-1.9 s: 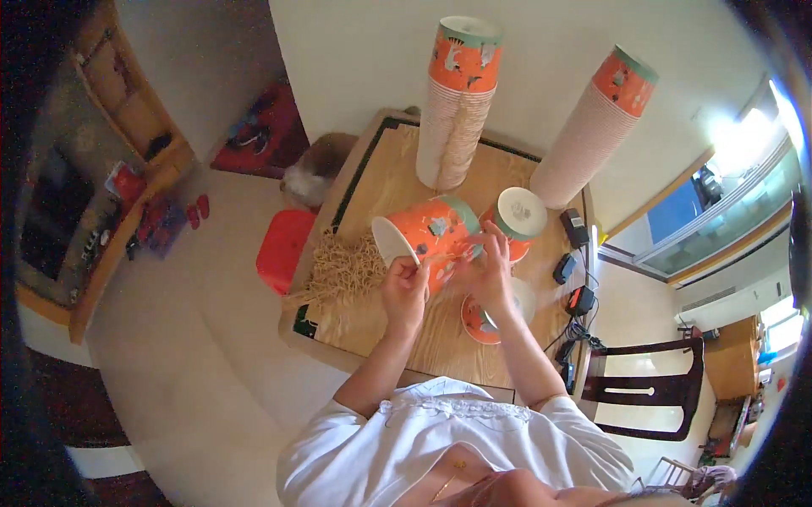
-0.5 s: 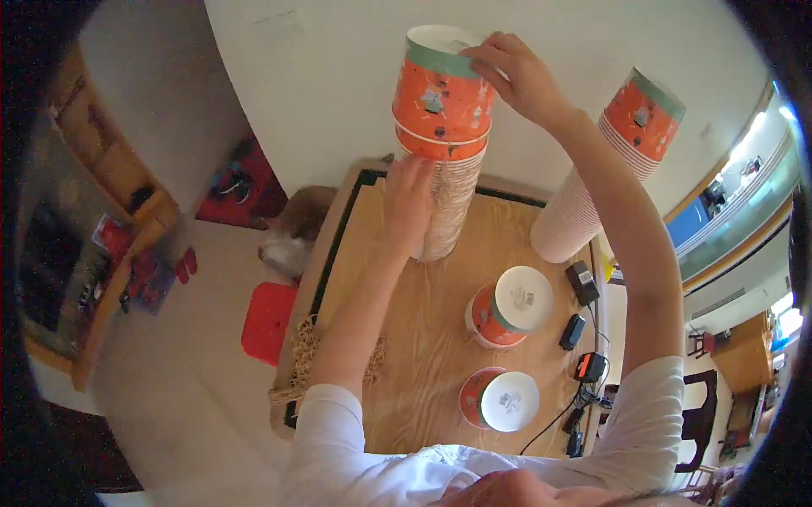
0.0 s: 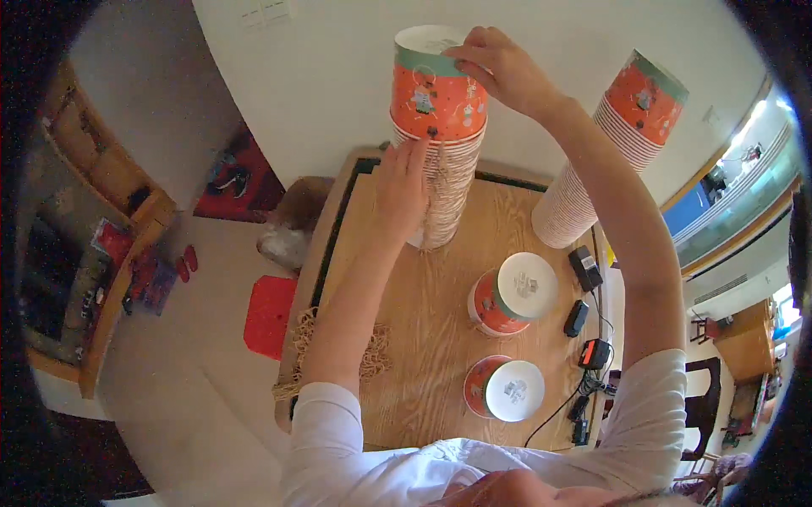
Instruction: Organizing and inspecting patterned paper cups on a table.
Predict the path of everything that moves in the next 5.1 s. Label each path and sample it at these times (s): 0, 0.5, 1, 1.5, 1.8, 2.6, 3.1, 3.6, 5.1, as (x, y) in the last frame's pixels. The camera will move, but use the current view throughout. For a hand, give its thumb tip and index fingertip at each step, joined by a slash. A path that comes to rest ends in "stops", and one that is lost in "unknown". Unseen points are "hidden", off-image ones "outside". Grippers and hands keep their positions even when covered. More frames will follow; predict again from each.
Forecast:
orange patterned paper cup: (504, 389) (504, 389) (504, 389) (468, 394) (466, 400) (448, 384) (423, 363) (427, 362) (527, 22)
left hand: (420, 169)/(425, 138) (420, 168)/(428, 138) (420, 391)/(421, 383) (399, 415)/(412, 406) (408, 429)/(406, 417) (395, 408)/(406, 406) (410, 396)/(419, 394) (413, 403)/(417, 393) (426, 242)/(420, 222)
right hand: (466, 67)/(448, 53) (463, 74)/(449, 57) (495, 415)/(501, 399) (516, 410)/(522, 403) (510, 417)/(523, 411) (488, 408)/(500, 399) (434, 407)/(443, 400) (436, 408)/(438, 401) (601, 44)/outside

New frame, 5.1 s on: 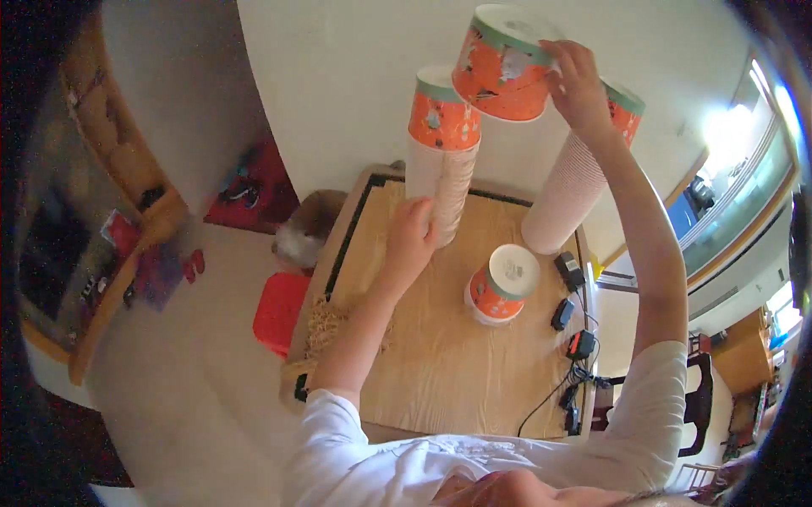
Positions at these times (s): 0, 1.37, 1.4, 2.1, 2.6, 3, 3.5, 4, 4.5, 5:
orange patterned paper cup: (505, 63) (450, 98) (451, 98) (452, 101) (445, 116) stops
orange patterned paper cup: (505, 280) (505, 280) (505, 280) (505, 280) (505, 280) (508, 282) (507, 275) (510, 294) (534, 286) (514, 285)
short stack of orange paper cups: (486, 316) (486, 316) (486, 316) (486, 316) (486, 316) (486, 316) (486, 316) (456, 327) (454, 367) (454, 367)
left hand: (433, 220)/(429, 205) (436, 178)/(443, 158) (437, 178)/(443, 158) (425, 167)/(434, 145) (415, 205)/(421, 182) (409, 346)/(412, 338) (408, 358)/(410, 353) (428, 315)/(441, 317) (417, 324)/(420, 319) (446, 308)/(458, 310)
right hand: (553, 74)/(544, 42) (478, 91)/(463, 72) (474, 93)/(459, 75) (476, 91)/(464, 82) (491, 212)/(491, 190) (517, 296)/(516, 291) (523, 288)/(524, 282) (531, 312)/(537, 308) (568, 314)/(577, 307) (559, 315)/(571, 307)

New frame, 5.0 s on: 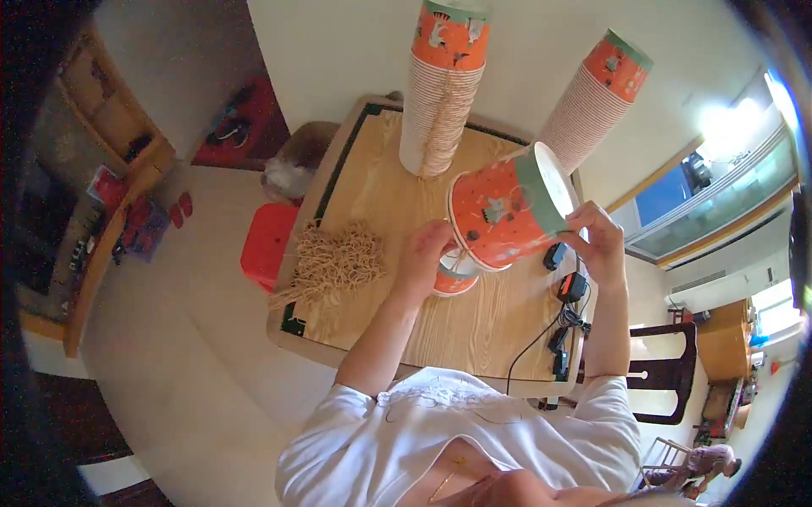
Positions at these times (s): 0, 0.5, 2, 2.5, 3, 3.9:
orange patterned paper cup: (514, 205) (535, 207) (513, 203) (578, 195) (542, 176) (407, 180)
orange patterned paper cup: hidden (470, 240) (434, 227) (463, 217) (459, 261) (459, 261)
left hand: (443, 225)/(455, 228) (439, 229)/(449, 234) (409, 216)/(424, 205) (410, 234)/(416, 223) (468, 224)/(466, 206) (368, 200)/(394, 188)
right hand: (560, 240)/(572, 232) (586, 231)/(595, 219) (559, 242)/(567, 238) (607, 239)/(617, 239) (584, 233)/(598, 231) (414, 256)/(426, 239)

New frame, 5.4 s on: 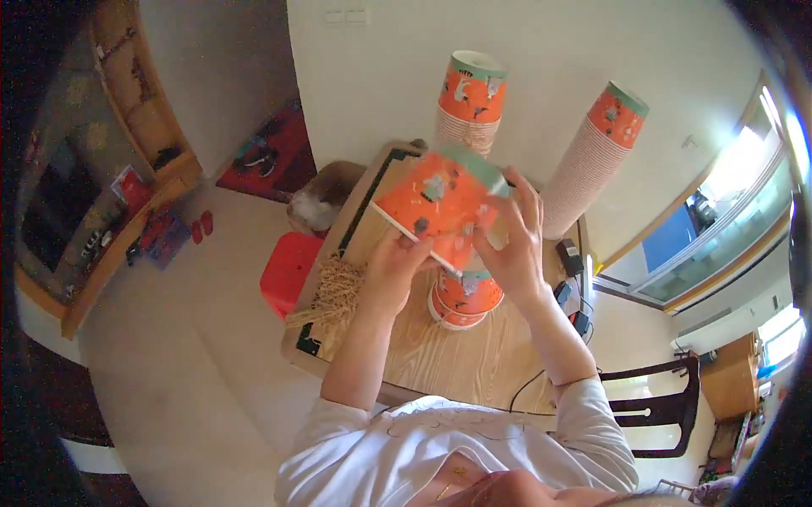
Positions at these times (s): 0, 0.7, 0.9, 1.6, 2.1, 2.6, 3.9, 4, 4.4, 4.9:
orange patterned paper cup: (441, 205) (501, 180) (503, 163) (515, 166) (486, 212) (499, 208) (531, 153) (534, 145) (539, 68) (499, 43)
left hand: (428, 239)/(423, 214) (443, 242)/(442, 214) (457, 259)/(449, 221) (408, 222)/(403, 210) (416, 181)/(412, 169) (413, 210)/(416, 197) (432, 174)/(436, 160) (445, 176)/(452, 159) (463, 168)/(461, 155) (464, 139)/(471, 127)
right hand: (481, 231)/(485, 205) (518, 196)/(528, 163) (532, 192)/(540, 167) (549, 233)/(552, 224) (541, 263)/(545, 252) (554, 259)/(555, 250) (521, 199)/(541, 169) (528, 193)/(544, 155) (589, 94)/(591, 69) (542, 57)/(544, 36)

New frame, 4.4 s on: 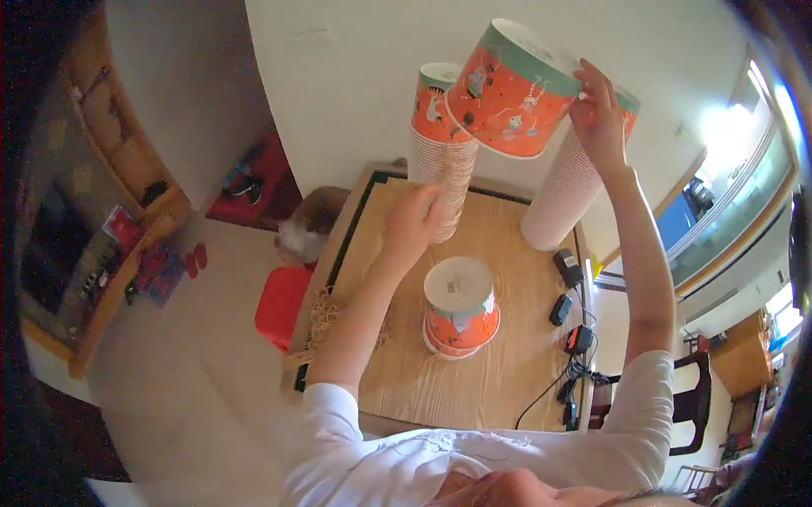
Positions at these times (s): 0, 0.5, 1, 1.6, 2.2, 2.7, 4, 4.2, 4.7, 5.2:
orange patterned paper cup: (513, 89) (471, 58) (451, 84) (449, 95) (448, 99) stops
orange patterned paper cup: (461, 302) (461, 302) (461, 302) (461, 302) (461, 302) (461, 302) (477, 268) (479, 272) (500, 270) (513, 305)
left hand: (440, 202)/(437, 187) (442, 162)/(448, 148) (435, 160)/(441, 150) (427, 146)/(432, 135) (429, 153)/(435, 140) (429, 153)/(434, 138) (403, 341)/(398, 332) (423, 333)/(417, 325) (435, 350)/(430, 346) (422, 332)/(439, 337)
right hand: (576, 101)/(576, 72) (519, 61)/(519, 37) (495, 76)/(489, 53) (490, 87)/(484, 64) (498, 140)/(489, 129) (495, 151)/(483, 134) (528, 303)/(531, 294) (533, 316)/(539, 305) (545, 321)/(552, 317) (566, 335)/(574, 331)

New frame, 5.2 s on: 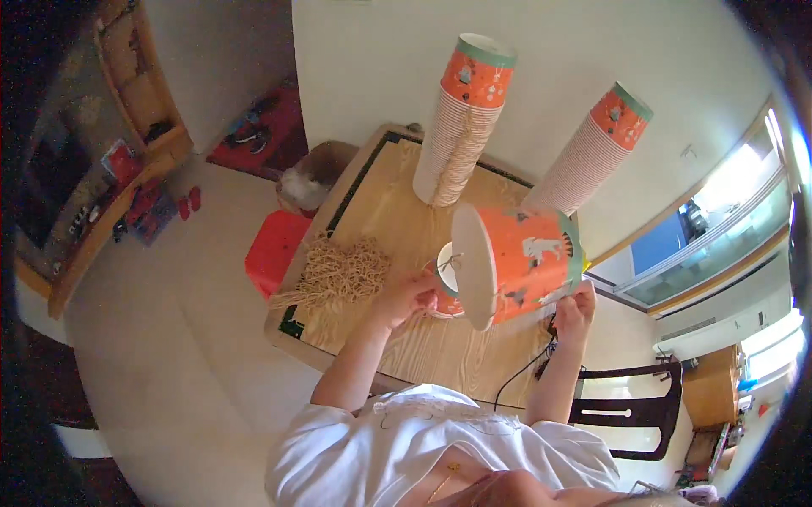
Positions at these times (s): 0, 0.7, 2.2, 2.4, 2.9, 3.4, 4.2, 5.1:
orange patterned paper cup: (514, 264) (481, 239) (488, 268) (480, 265) (479, 269) (491, 249) (466, 275) (476, 183)
left hand: (426, 276)/(439, 284) (443, 268)/(433, 263) (415, 281)/(414, 270) (414, 286)/(407, 287) (414, 277)/(410, 292) (397, 251)/(387, 232) (462, 296)/(462, 277) (467, 245)/(470, 217)
right hand: (562, 296)/(569, 295) (489, 304)/(491, 299) (526, 309)/(515, 289) (528, 301)/(521, 287) (535, 311)/(532, 290) (513, 312)/(522, 309) (476, 288)/(482, 277) (512, 210)/(534, 174)

